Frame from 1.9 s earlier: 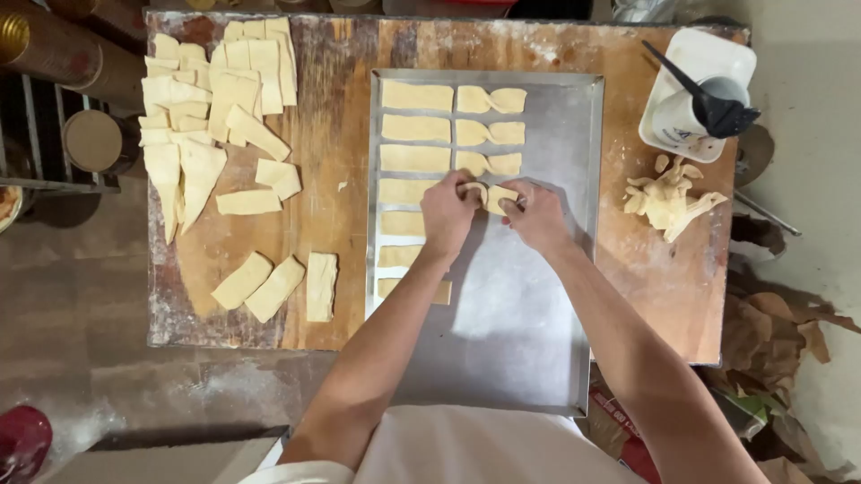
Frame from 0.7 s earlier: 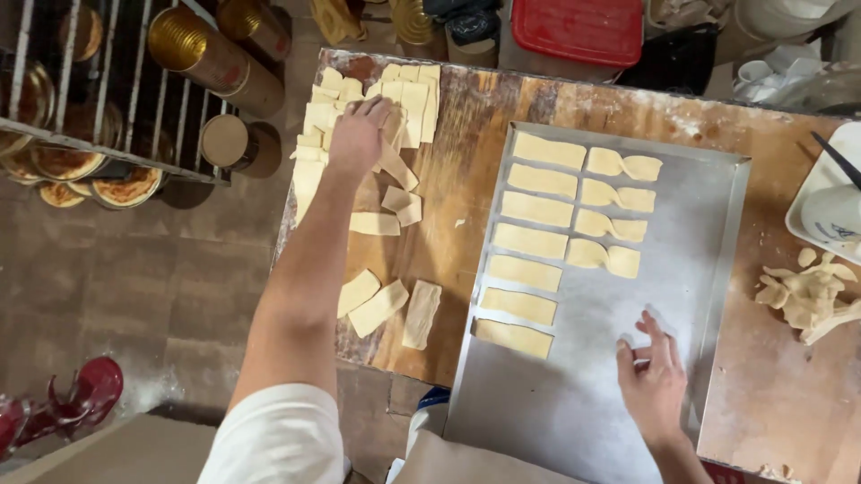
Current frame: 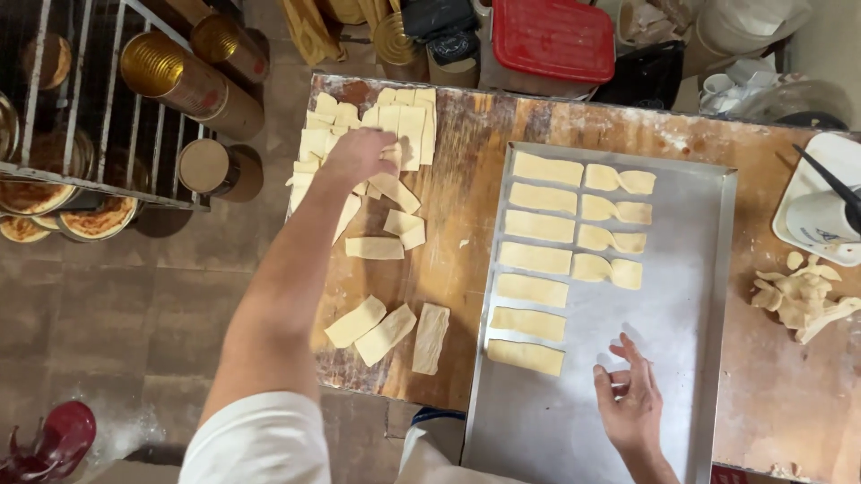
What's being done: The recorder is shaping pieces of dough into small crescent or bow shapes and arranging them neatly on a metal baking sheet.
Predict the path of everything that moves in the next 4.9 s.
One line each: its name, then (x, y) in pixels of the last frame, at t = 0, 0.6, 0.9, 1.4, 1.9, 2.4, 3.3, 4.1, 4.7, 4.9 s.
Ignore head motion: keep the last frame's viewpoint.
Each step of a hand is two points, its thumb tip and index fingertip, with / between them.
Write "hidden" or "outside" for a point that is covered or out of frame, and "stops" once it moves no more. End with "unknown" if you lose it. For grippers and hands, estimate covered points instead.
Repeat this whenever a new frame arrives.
dough strip: hidden hidden hidden (458, 283) (596, 356) (607, 310) stops
dough strip: hidden hidden hidden hidden (425, 280) (425, 280) (413, 282) (627, 392) (619, 361) (617, 358)
left hand: (393, 174)/(388, 151) (412, 244)/(417, 219) (402, 275)/(419, 236) (465, 304)/(468, 289) (604, 374)/(614, 361) (591, 316)/(593, 303) (407, 264)/(404, 250) (606, 380)/(601, 371) (591, 363)/(593, 345) (596, 365)/(589, 345)
right hand: (600, 372)/(627, 337) (599, 374)/(625, 337) (603, 380)/(631, 342) (603, 375)/(586, 357) (614, 374)/(607, 359) (630, 321)/(634, 307) (641, 307)/(645, 303) (619, 389)/(606, 381) (624, 360)/(631, 348) (631, 358)/(643, 345)

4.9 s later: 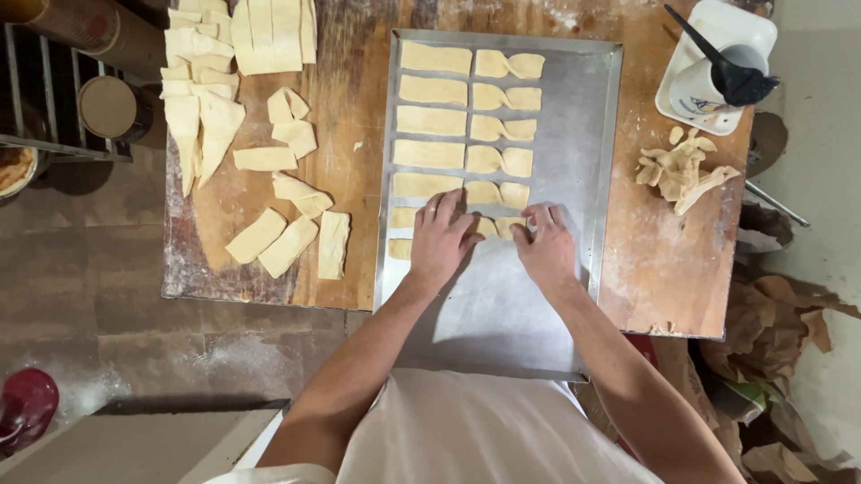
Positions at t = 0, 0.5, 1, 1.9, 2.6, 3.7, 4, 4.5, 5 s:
dough strip: hidden hidden hidden (378, 190) (483, 264) stops
dough strip: (256, 235) (256, 235) (256, 235) (256, 235) (256, 235) (218, 247) (247, 263) (502, 198) (561, 135)
left hand: (481, 239)/(472, 221) (472, 229)/(469, 222) (240, 116)/(228, 95) (380, 196)/(388, 192) (464, 268)/(453, 252) (264, 223)/(266, 206) (254, 241)/(243, 220) (489, 181)/(493, 175) (542, 134)/(546, 131)
right hand: (515, 229)/(525, 215) (520, 224)/(520, 217) (520, 243)/(534, 222) (488, 269)/(472, 268) (487, 273)/(495, 262) (501, 274)/(507, 247) (531, 278)/(547, 250) (545, 212)/(539, 192) (579, 148)/(583, 132)

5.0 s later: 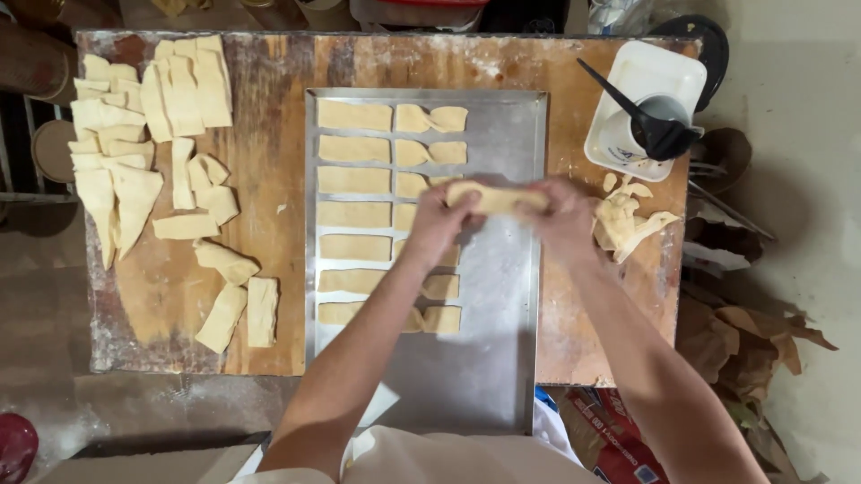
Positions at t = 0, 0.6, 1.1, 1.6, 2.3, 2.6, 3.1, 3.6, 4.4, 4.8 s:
dough strip: (495, 199) (509, 116) (515, 122) stops
dough strip: (222, 317) (222, 317) (222, 317) (236, 327) (506, 202) (509, 157) (517, 162) stops
dough strip: (262, 312) (262, 312) (262, 312) (262, 312) (262, 312) (262, 312) (262, 312) (282, 327) (285, 325) (500, 290)
left hand: (478, 196)/(485, 189) (492, 151)/(498, 118) (257, 254)/(238, 228) (245, 314)/(233, 306) (481, 201)/(483, 191) (487, 168)/(497, 155) (484, 222)/(492, 179) (274, 303)/(264, 280) (283, 318)/(280, 312) (483, 288)/(487, 265)
right hand: (518, 208)/(524, 189) (523, 151)/(520, 122) (534, 219)/(534, 184) (442, 316)/(443, 296) (537, 202)/(538, 193) (529, 175)/(520, 155) (519, 213)/(519, 176) (457, 322)/(465, 280) (465, 342)/(466, 312) (513, 291)/(510, 274)

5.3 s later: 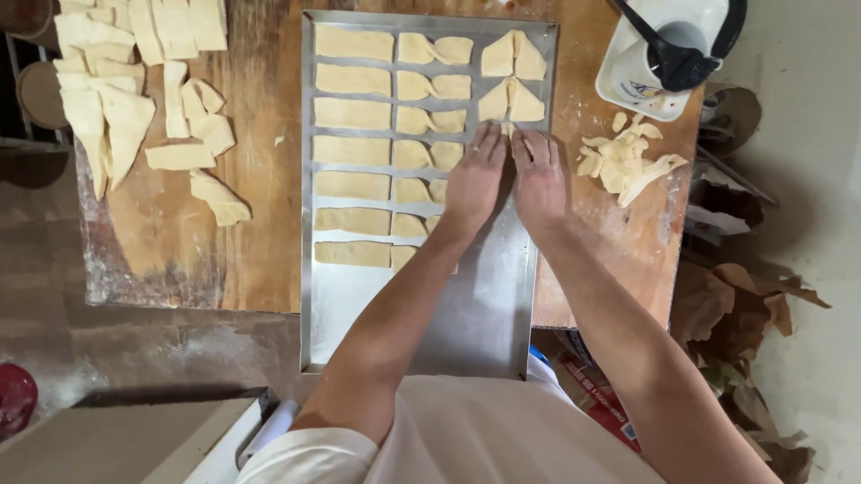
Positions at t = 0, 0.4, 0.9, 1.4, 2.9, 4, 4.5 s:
dough strip: (219, 198) (219, 198) (219, 198) (222, 183) (502, 264) (505, 175) (499, 182)
left hand: (491, 160)/(500, 135) (502, 182)/(502, 144) (198, 209)/(191, 179) (213, 184)/(226, 178) (473, 274)/(475, 266) (486, 227)/(490, 194) (424, 326)/(419, 299)
right hand: (524, 166)/(516, 137) (514, 190)/(515, 151) (472, 275)/(486, 227) (418, 295)/(424, 259) (526, 269)/(535, 256) (513, 225)/(515, 191) (435, 341)/(440, 302)

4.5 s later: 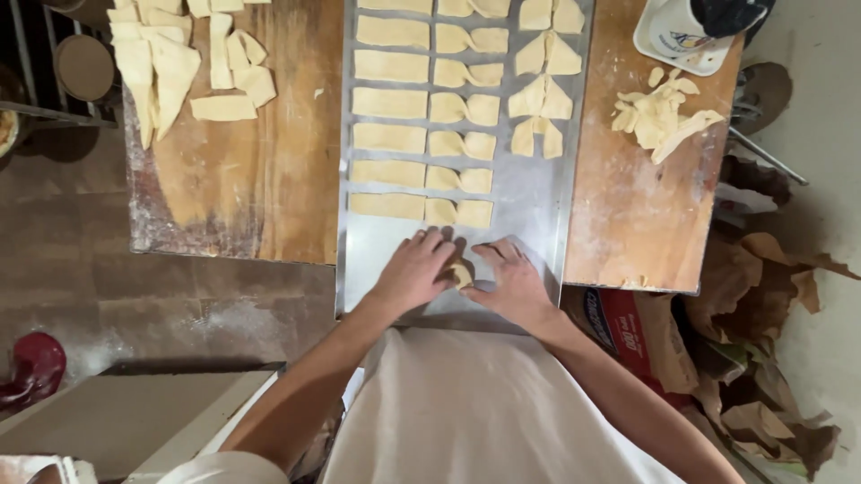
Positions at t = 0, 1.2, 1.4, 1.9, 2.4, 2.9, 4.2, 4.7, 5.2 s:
dough strip: (460, 274) (533, 174) (527, 168) stops
dough strip: (223, 108) (223, 108) (223, 108) (245, 107) (477, 262) (531, 208) (523, 201) stops
dough strip: (221, 51) (221, 51) (221, 51) (221, 51) (221, 51) (221, 51) (226, 45) (231, 77) (354, 287)
left hand: (453, 277)/(450, 250) (526, 229)/(522, 187) (521, 224)/(509, 181) (241, 113)/(221, 92) (477, 265)/(479, 253) (509, 219)/(513, 206) (252, 74)/(237, 81) (249, 81)/(241, 88) (345, 278)/(354, 268)
right hand: (467, 287)/(474, 247) (540, 231)/(541, 190) (546, 229)/(539, 199) (510, 243)/(533, 199) (497, 267)/(496, 248) (553, 224)/(548, 213) (471, 239)/(500, 200) (437, 263)/(463, 227) (359, 293)/(363, 276)

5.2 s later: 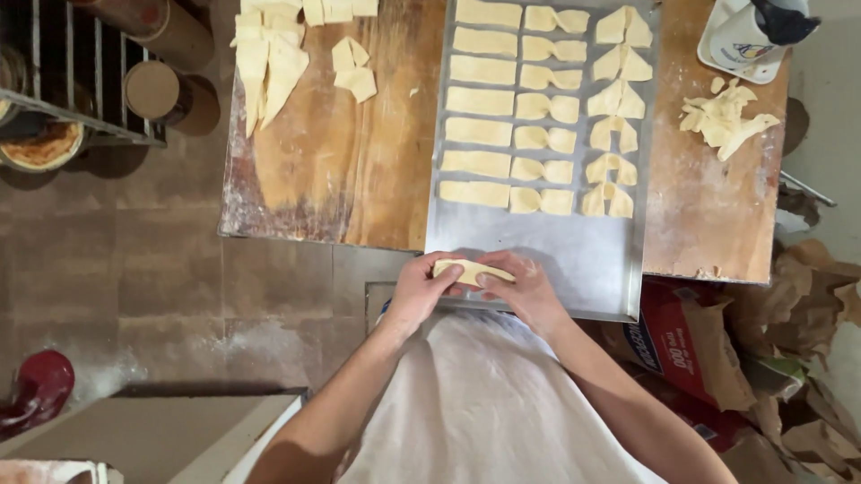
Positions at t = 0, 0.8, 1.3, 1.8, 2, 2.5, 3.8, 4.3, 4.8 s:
metal baking sheet: (543, 151) (543, 151) (543, 151) (543, 151) (543, 151) (543, 151) (543, 151) (545, 160) (540, 109)
dough strip: (474, 273) (477, 235) stops
dough strip: (355, 83) (355, 83) (355, 83) (355, 83) (381, 84) (481, 256) (476, 268) stops
left hand: (459, 267)/(463, 259) (463, 242)/(459, 243) (459, 241)/(445, 207) (375, 88)/(365, 68) (390, 95)/(371, 79) (465, 252)/(468, 239) (459, 277)/(446, 263) (426, 273)/(416, 262) (421, 222)/(413, 219)
right hand: (481, 278)/(479, 264) (509, 257)/(493, 236) (517, 266)/(504, 241) (541, 258)/(544, 230) (549, 254)/(560, 223) (501, 259)/(487, 244) (497, 303)/(486, 277) (637, 304)/(657, 296) (631, 260)/(629, 266)

